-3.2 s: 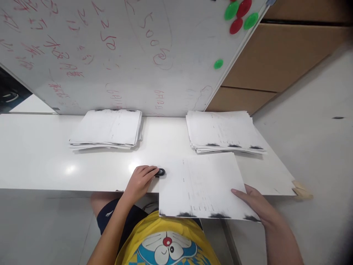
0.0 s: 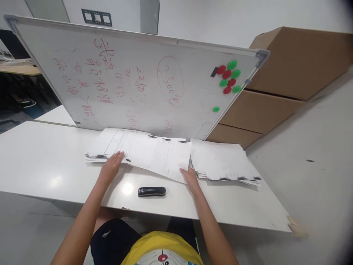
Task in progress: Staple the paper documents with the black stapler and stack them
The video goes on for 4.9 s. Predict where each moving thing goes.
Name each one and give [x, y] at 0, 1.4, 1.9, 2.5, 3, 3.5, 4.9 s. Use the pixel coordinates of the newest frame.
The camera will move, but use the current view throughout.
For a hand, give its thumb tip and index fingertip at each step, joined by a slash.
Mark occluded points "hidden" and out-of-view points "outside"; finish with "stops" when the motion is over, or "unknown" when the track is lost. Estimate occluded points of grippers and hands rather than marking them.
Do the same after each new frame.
paper set with black edge smudges: [157, 155] [221, 191] [226, 188] [252, 177] [244, 188] [234, 213] [206, 212]
left hand: [114, 163]/[124, 154] [184, 200]/[189, 185] [187, 181]/[181, 161] [200, 167]/[199, 163] [197, 180]/[195, 172] [175, 183]/[175, 177] [159, 194]/[161, 185]
right hand: [180, 169]/[179, 167] [235, 195]/[232, 194] [247, 205]/[245, 199] [270, 199]/[269, 192] [258, 206]/[260, 204] [258, 219]/[255, 215] [231, 219]/[229, 214]

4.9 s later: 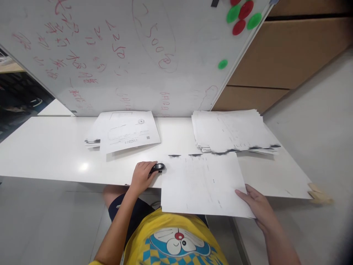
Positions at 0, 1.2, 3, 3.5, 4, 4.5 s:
black stapler: [153, 169] [149, 171] [140, 172] stops
paper set with black edge smudges: [204, 184] [231, 132] [227, 130] stops
paper set with stamp and QR code: [129, 130] [129, 130] [144, 143] [133, 150] [130, 155] [150, 164]
left hand: [157, 171]/[158, 163] [149, 174]/[157, 167] [110, 154]/[117, 144] [121, 163]/[129, 157] [122, 162]/[129, 148] [149, 183]/[159, 172]
right hand: [233, 189]/[232, 184] [260, 137]/[261, 136] [174, 142]/[172, 137] [161, 145]/[162, 138] [155, 150]/[155, 140] [185, 159]/[184, 148]

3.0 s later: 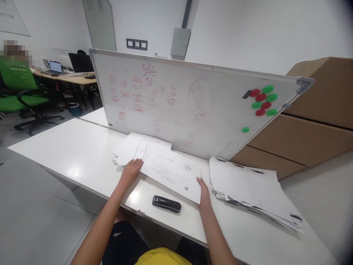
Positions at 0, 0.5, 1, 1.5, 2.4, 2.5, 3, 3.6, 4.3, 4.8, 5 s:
black stapler: [167, 204] [167, 204] [167, 204] [167, 204] [167, 204] [167, 204] [167, 204] [165, 192] stops
paper set with stamp and QR code: [168, 169] [159, 172] [160, 177] [182, 193] [248, 217] [244, 215] [247, 242] [218, 234] [214, 232] [222, 236] [217, 231]
left hand: [135, 169]/[144, 162] [145, 181]/[155, 179] [152, 182]/[164, 171] [179, 212]/[190, 204] [196, 189]/[187, 170] [199, 190]/[195, 181] [195, 205]/[191, 197] [172, 197]/[172, 190] stops
right hand: [198, 178]/[195, 173] [184, 177]/[185, 170] [183, 181]/[182, 171] [213, 199]/[211, 188] [287, 247]/[289, 243] [286, 246]/[288, 239] [281, 251]/[274, 250] [248, 240]/[242, 237] [247, 239]/[242, 239] [255, 242]/[251, 241] [249, 238]/[245, 237]

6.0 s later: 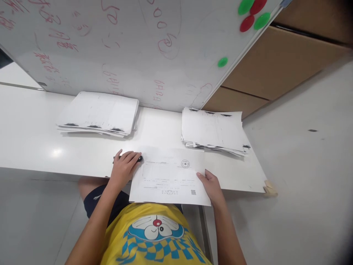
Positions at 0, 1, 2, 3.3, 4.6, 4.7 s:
paper set with stamp and QR code: [169, 176] [210, 130] stops
paper set with black edge smudges: [100, 113] [100, 113] [138, 146] [193, 166] [174, 181] [174, 179]
left hand: [138, 162]/[142, 154] [133, 164]/[137, 154] [144, 164]/[151, 163] [145, 153]/[149, 148] [136, 162]/[141, 156] [137, 163]/[143, 158]
right hand: [197, 173]/[196, 174] [233, 128]/[240, 121] [165, 151]/[159, 149] [214, 170]/[214, 166] [199, 173]/[198, 170] [199, 172]/[198, 169]

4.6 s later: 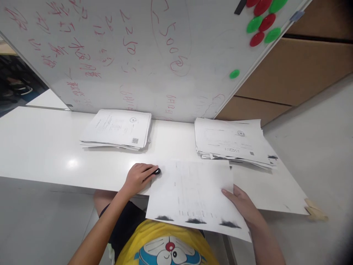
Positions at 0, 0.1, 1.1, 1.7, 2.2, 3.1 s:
paper set with black edge smudges: [194, 196] [194, 194] [228, 142] stops
paper set with stamp and QR code: [118, 127] [118, 127] [118, 127] [124, 139] [138, 141] [169, 154]
left hand: [153, 174]/[158, 168] [154, 175]/[160, 170] [138, 168]/[144, 158] [135, 155]/[140, 158] [128, 159]/[133, 155] [70, 148]/[76, 149]
right hand: [221, 187]/[219, 183] [222, 187]/[219, 183] [257, 138]/[259, 135] [183, 161]/[178, 160] [164, 151]/[165, 149] [194, 159]/[196, 156]

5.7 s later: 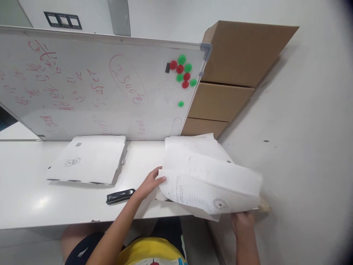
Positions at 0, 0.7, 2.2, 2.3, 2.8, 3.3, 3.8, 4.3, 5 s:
paper set with stamp and QR code: [208, 184] [195, 182] [183, 187] [184, 194] [182, 200] [191, 192] [183, 202] [178, 206] [174, 205]
left hand: [166, 177]/[168, 168] [153, 176]/[152, 170] [149, 178]/[148, 187] [150, 180]/[152, 185] [148, 187]/[150, 191] [152, 193]/[154, 187] [140, 191]/[141, 192] [132, 197]/[135, 188] [131, 197]/[134, 187]

